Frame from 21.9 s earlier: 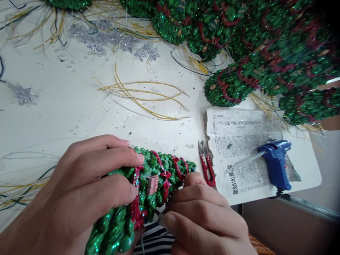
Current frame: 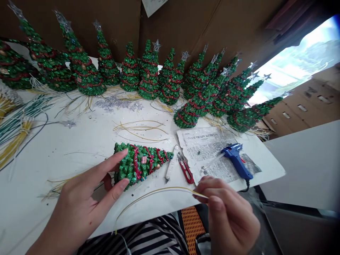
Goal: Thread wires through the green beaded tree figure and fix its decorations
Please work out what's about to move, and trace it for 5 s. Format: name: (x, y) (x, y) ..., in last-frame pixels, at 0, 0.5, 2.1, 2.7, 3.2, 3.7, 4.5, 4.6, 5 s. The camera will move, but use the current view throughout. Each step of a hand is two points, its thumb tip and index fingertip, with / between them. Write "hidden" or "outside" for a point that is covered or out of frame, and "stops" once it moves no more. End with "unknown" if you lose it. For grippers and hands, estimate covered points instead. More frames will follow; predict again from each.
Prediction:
green Christmas tree figure with red garland: (139, 162) (137, 153) (138, 150) (138, 162) (137, 170) (131, 189) (138, 186) (140, 181) (141, 179)
white pen-shaped poking tool: (171, 164) (170, 159) (170, 159) (174, 159) stops
yellow and white wire pair: (173, 189) (148, 191) (175, 205) (213, 179) (188, 191) (183, 192) (189, 185) (191, 182) (190, 185)
left hand: (124, 179)/(127, 153) (122, 170)/(119, 146) unknown
right hand: (206, 196)/(196, 205) (162, 188)/(156, 199) (160, 224)/(144, 198) (214, 176)/(194, 174) (185, 195)/(173, 189) (177, 195)/(168, 191) (172, 186)/(165, 183) (172, 184)/(165, 181) (177, 187)/(169, 183)

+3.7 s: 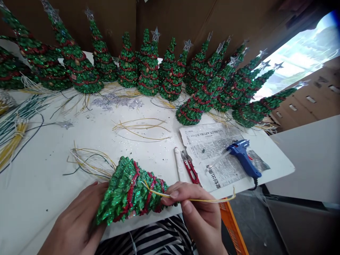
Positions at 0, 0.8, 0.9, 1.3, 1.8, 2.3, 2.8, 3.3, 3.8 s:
green Christmas tree figure with red garland: (133, 193) (140, 189) (142, 184) (143, 182) (143, 191) (142, 188) (143, 182) (146, 179) (146, 178)
yellow and white wire pair: (190, 200) (197, 192) (199, 189) (198, 193) (201, 195) (207, 190) (208, 188) (200, 182) (207, 183)
left hand: (99, 213)/(113, 188) (116, 217)/(124, 197) (117, 213)/(125, 197) (116, 209)/(124, 202) (119, 210)/(127, 209) (127, 220)/(123, 209) (126, 207)/(120, 205) (124, 194)/(125, 191) (120, 195)/(127, 192)
right hand: (183, 203)/(173, 199) (177, 193)/(169, 191) (177, 190)/(169, 188) (183, 193)/(174, 190) (186, 196)/(180, 191) (193, 188)/(185, 184) (194, 184)/(189, 181) (188, 179)/(182, 176) (195, 179)/(191, 176)

